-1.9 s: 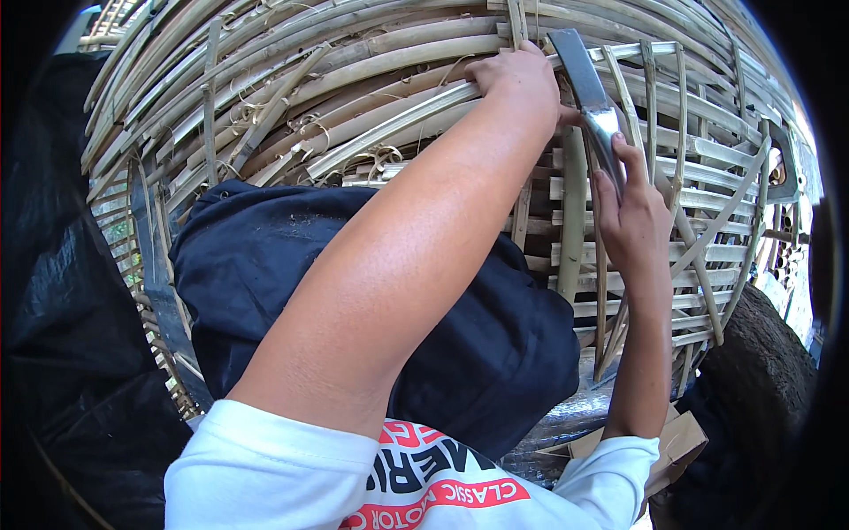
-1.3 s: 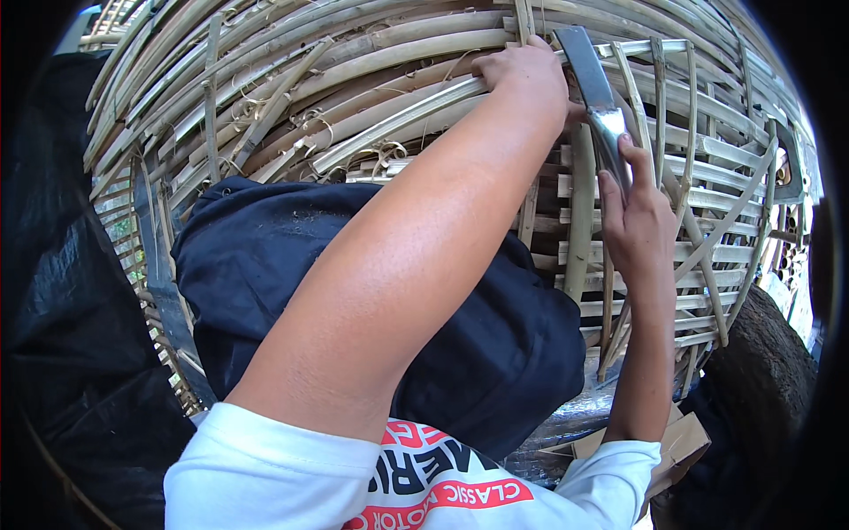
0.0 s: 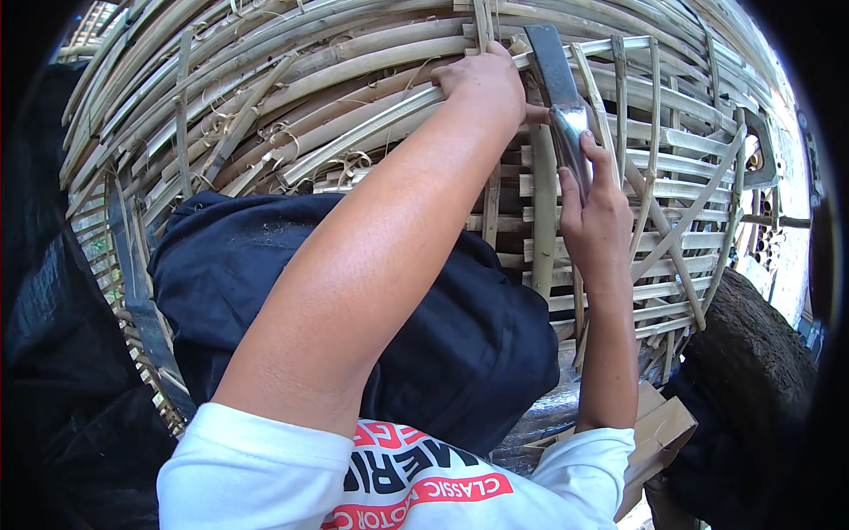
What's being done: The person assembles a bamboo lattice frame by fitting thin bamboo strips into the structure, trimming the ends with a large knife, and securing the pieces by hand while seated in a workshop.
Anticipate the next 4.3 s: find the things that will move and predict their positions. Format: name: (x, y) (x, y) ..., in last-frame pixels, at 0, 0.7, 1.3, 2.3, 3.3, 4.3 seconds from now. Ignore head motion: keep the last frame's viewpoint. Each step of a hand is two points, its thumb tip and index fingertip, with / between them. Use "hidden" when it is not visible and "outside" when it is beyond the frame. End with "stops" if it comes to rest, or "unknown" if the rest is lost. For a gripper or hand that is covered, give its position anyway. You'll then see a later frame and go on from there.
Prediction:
large knife with metal handle: (566, 110) (601, 97) (567, 118) (580, 108) (559, 106) (557, 101)
left hand: (551, 120)/(481, 52) (545, 125)/(483, 62) (548, 121)/(486, 57) (558, 126)/(486, 59) (556, 116)/(485, 45) (534, 101)/(485, 38)
right hand: (573, 171)/(586, 136) (582, 167)/(605, 131) (568, 173)/(582, 140) (588, 167)/(601, 130) (564, 160)/(576, 125) (565, 155)/(577, 118)

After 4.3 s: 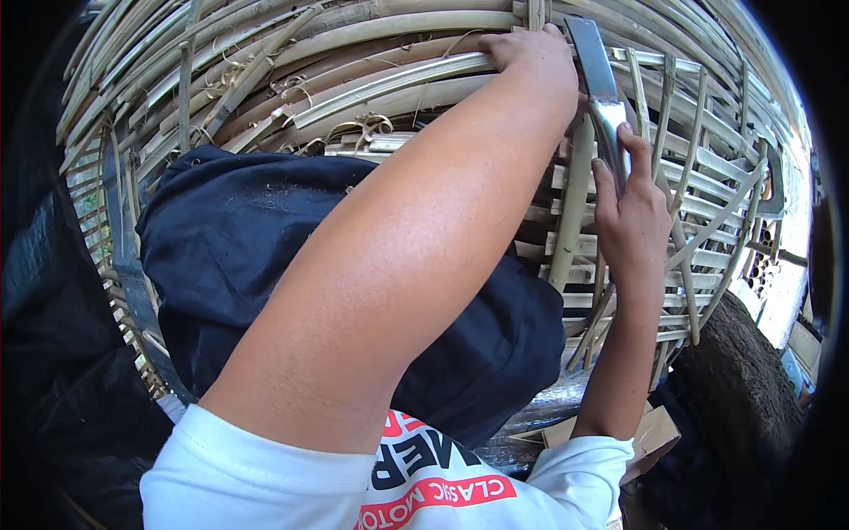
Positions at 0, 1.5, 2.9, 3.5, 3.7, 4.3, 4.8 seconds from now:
large knife with metal handle: (605, 103) (277, 14) (723, 212) (730, 255) (737, 256) (671, 158) (636, 101)
partly assembled bamboo lattice frame: (654, 162) (631, 170) (631, 170) (622, 168) (625, 169) (636, 202) (632, 187)
left hand: (575, 98)/(534, 26) (326, 117)/(318, 74) (543, 141)/(527, 56) (599, 121)/(519, 45) (601, 117)/(519, 45) (600, 87)/(531, 78) (598, 89)/(532, 65)
right hand: (604, 157)/(622, 124) (278, 116)/(319, 77) (667, 234)/(677, 192) (693, 253)/(696, 232) (694, 253)/(700, 232) (615, 181)/(641, 172) (588, 135)/(622, 134)

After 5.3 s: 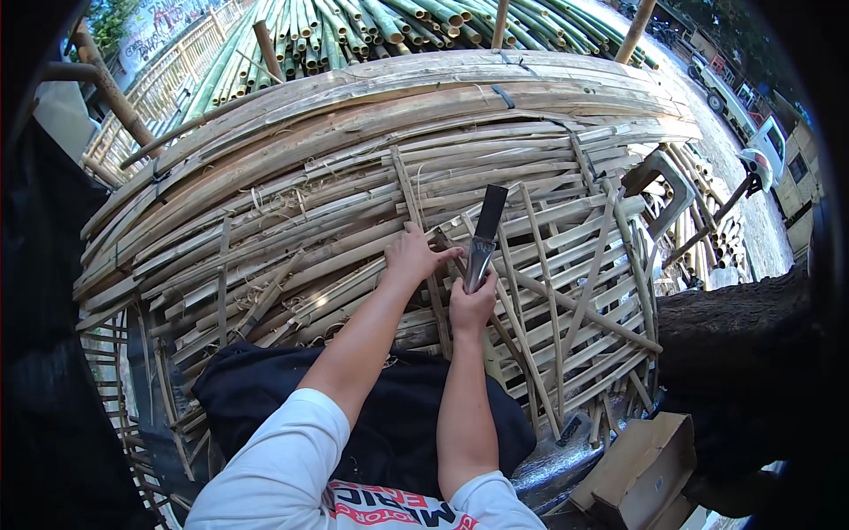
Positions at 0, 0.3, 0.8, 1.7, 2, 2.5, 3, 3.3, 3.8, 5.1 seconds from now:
large knife with metal handle: (482, 244) (494, 241) (508, 252) (481, 272) (471, 268) (484, 259) (473, 259) (476, 260) (477, 269) (469, 259)
partly assembled bamboo lattice frame: (507, 294) (510, 293) (516, 296) (514, 280) (513, 278) (515, 269) (511, 268) (511, 266) (516, 272) (519, 266)
left hand: (462, 254)/(408, 232) (467, 255)/(414, 239) (473, 259)/(419, 250) (469, 261)/(419, 241) stops
right hand: (462, 278)/(480, 268) (469, 275)/(489, 268) (475, 278)/(495, 270) (484, 308)/(496, 283) (481, 301)/(486, 279) (489, 296)/(494, 273) (484, 289)/(486, 270) (486, 287)/(489, 269) (487, 292)/(489, 275) (480, 286)/(483, 265)

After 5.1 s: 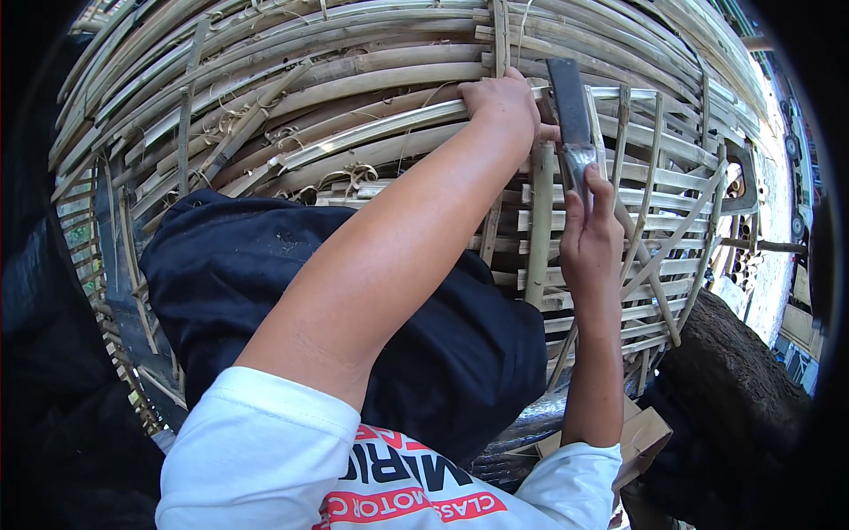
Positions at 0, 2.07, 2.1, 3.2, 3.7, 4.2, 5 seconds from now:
large knife with metal handle: (577, 146) (590, 158) (590, 161) (567, 308) (507, 476) (560, 412) (599, 178)
partly assembled bamboo lattice frame: (613, 179) (623, 174) (626, 174) (644, 241) (595, 422) (648, 363) (636, 221)
left hand: (540, 130)/(500, 88) (564, 144)/(503, 83) (566, 146)/(503, 83) (446, 254)/(441, 199) (337, 517)/outside (321, 400)/(332, 340) (348, 184)/(334, 212)
right hand: (579, 193)/(593, 165) (585, 200)/(599, 176) (587, 205)/(602, 180) (511, 309)/(565, 306) (488, 427)/(525, 448) (509, 386)/(544, 390) (574, 219)/(613, 211)

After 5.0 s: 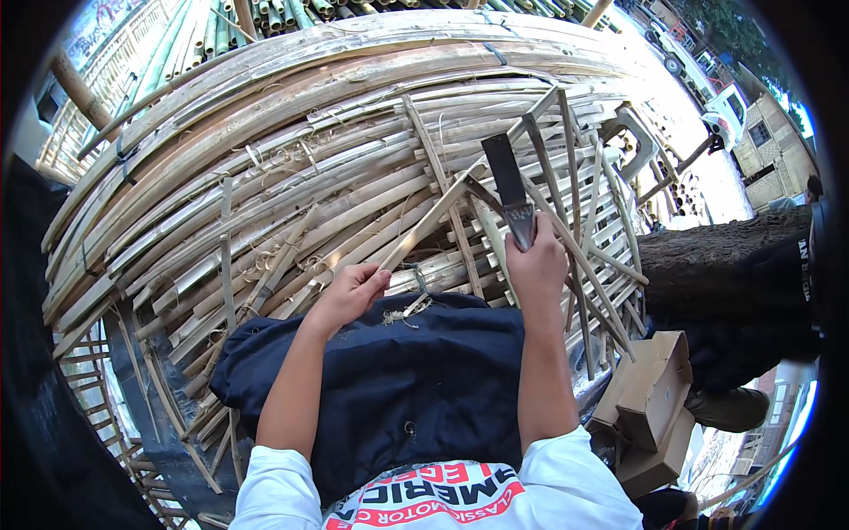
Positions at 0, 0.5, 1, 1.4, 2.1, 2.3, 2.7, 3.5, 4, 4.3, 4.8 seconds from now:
large knife with metal handle: (516, 208) (511, 223) (534, 232) (556, 228) (269, 359) (165, 398) (533, 429) (535, 425) (542, 422) (549, 418) (540, 419)
partly assembled bamboo lattice frame: (550, 219) (536, 232) (527, 228) (538, 229) stops
thin bamboo strip: (275, 262) (275, 262) (275, 262) (275, 262) (275, 262) (275, 262) (275, 262) (275, 262) (275, 262) (265, 289) (258, 296)
left hand: (390, 270)/(384, 292) (410, 238)/(403, 252) (392, 231)/(379, 226) (299, 358)/(280, 336) (297, 417)/(277, 399) (310, 410)/(287, 392) (268, 330)/(261, 320) (247, 327)/(230, 322) (236, 328)/(230, 323) (223, 357)/(219, 348) (221, 362)/(214, 357)
right hand: (514, 235)/(532, 219) (509, 241)/(521, 233) (537, 254)/(545, 247) (548, 247)/(558, 240) (136, 485)/(120, 471) (215, 417)/(196, 392) (521, 443)/(523, 430) (517, 440)/(519, 427) (523, 437)/(529, 421) (524, 438)/(535, 405) (522, 434)/(524, 411)

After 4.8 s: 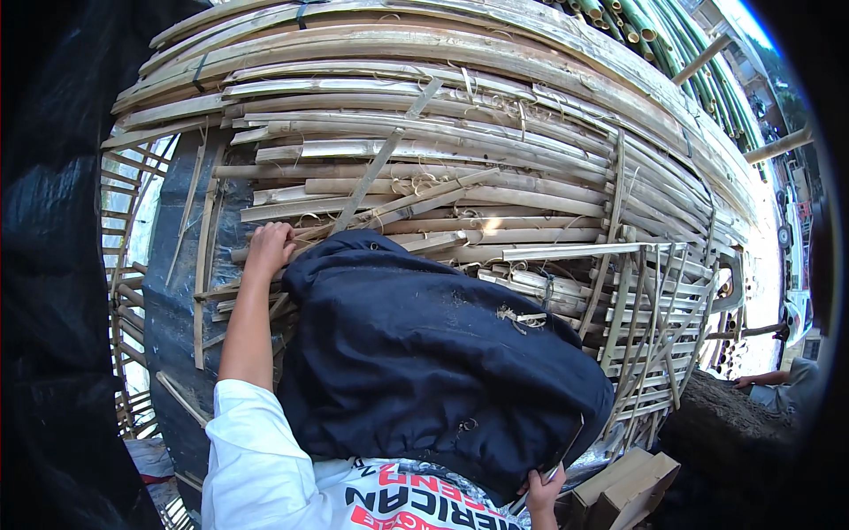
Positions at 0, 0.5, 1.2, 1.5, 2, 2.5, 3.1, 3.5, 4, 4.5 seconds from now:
large knife with metal handle: (554, 468) (553, 466) (558, 460) (554, 455) (547, 458) (517, 421) (554, 404) (620, 384) (584, 395) (602, 424)
thin bamboo strip: (385, 208) (338, 217) (186, 300) (205, 342) (442, 345) (496, 214) (535, 301) (571, 380) (532, 400) (549, 430)
left hand: (293, 246)/(289, 238) (257, 254)/(256, 249) (170, 368)/(168, 366) (174, 408)/(177, 397) (276, 415)/(279, 403) (477, 389)/(480, 372) (426, 441)/(429, 431) (387, 460)/(385, 450) (342, 435)/(339, 435) (335, 443)/(331, 448)
right hand: (533, 472)/(545, 454) (532, 469)/(543, 454) (537, 465)/(554, 445) (533, 462)/(549, 443) (525, 464)/(536, 464) (470, 441)/(489, 426) (504, 418)/(526, 405) (570, 390)/(588, 382) (526, 406)/(552, 398) (537, 439)/(566, 427)

